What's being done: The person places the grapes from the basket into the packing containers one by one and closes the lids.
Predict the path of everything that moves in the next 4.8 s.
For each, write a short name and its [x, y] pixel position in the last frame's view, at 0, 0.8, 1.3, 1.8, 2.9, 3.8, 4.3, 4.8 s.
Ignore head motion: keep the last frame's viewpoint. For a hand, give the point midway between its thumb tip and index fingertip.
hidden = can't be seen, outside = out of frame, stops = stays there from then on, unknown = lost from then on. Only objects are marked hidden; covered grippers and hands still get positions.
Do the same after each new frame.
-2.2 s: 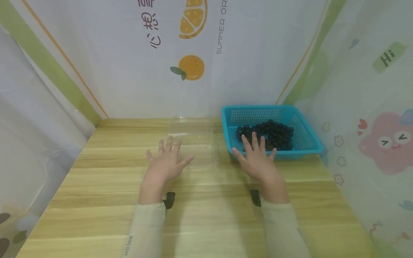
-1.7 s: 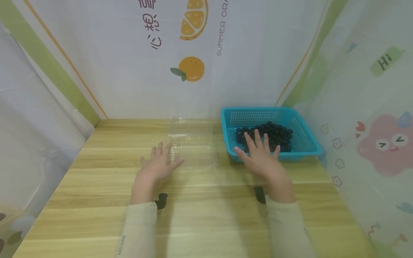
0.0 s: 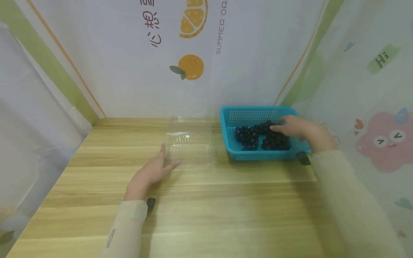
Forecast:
right hand: [272, 126] [276, 135] [273, 134] [273, 140] stops

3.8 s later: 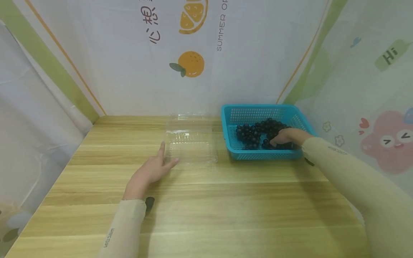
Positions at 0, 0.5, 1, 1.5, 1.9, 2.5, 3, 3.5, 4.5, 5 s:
large bunch of black grapes: [272, 131] [271, 131] [271, 132] [272, 133] [275, 131] [280, 125] [281, 117] [279, 103] [257, 93] [245, 100]
right hand: [274, 138] [273, 141] [275, 139] [277, 135] [282, 132] [288, 122] [293, 112] [291, 100] [270, 87] [257, 88]

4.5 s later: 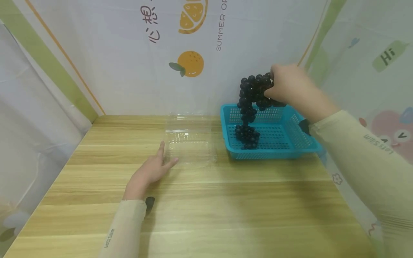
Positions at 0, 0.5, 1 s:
large bunch of black grapes: [256, 92] [243, 99] [229, 101]
right hand: [268, 87] [255, 88] [241, 89]

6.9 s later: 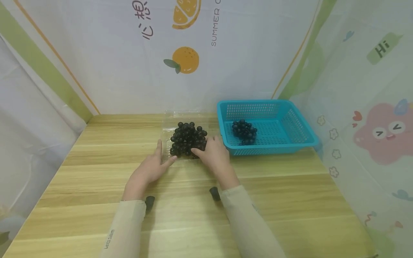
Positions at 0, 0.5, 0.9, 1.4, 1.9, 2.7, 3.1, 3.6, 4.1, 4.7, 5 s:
right hand: [197, 145] [195, 147] [194, 143] [183, 138] [180, 138] [191, 138] [185, 138] [169, 158] stops

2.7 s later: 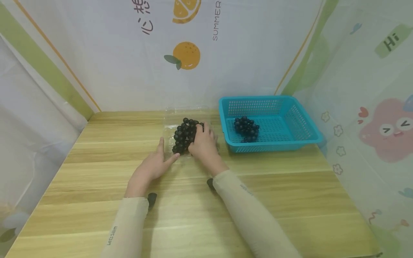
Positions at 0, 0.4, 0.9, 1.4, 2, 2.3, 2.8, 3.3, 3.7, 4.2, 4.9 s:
large bunch of black grapes: [186, 134] [185, 134] [194, 133] [194, 133] [193, 133] [191, 133] [180, 141] [182, 142] [186, 143] stops
right hand: [192, 135] [187, 136] [170, 155] [170, 155] [173, 157] [171, 154] [173, 138] [181, 136] [183, 137] [186, 130] [189, 132]

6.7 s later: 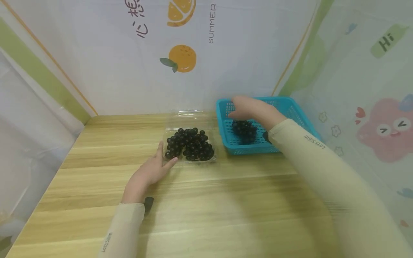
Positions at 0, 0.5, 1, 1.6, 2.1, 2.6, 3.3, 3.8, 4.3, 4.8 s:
small bunch of black grapes: [245, 130] [244, 131] [243, 130] [242, 130] [244, 130] [247, 129] [252, 135] [251, 138] [252, 138] [257, 135]
right hand: [226, 108] [242, 123] [246, 131] [246, 130] [248, 132] [252, 128] [254, 133] [239, 132] [241, 138] [244, 130]

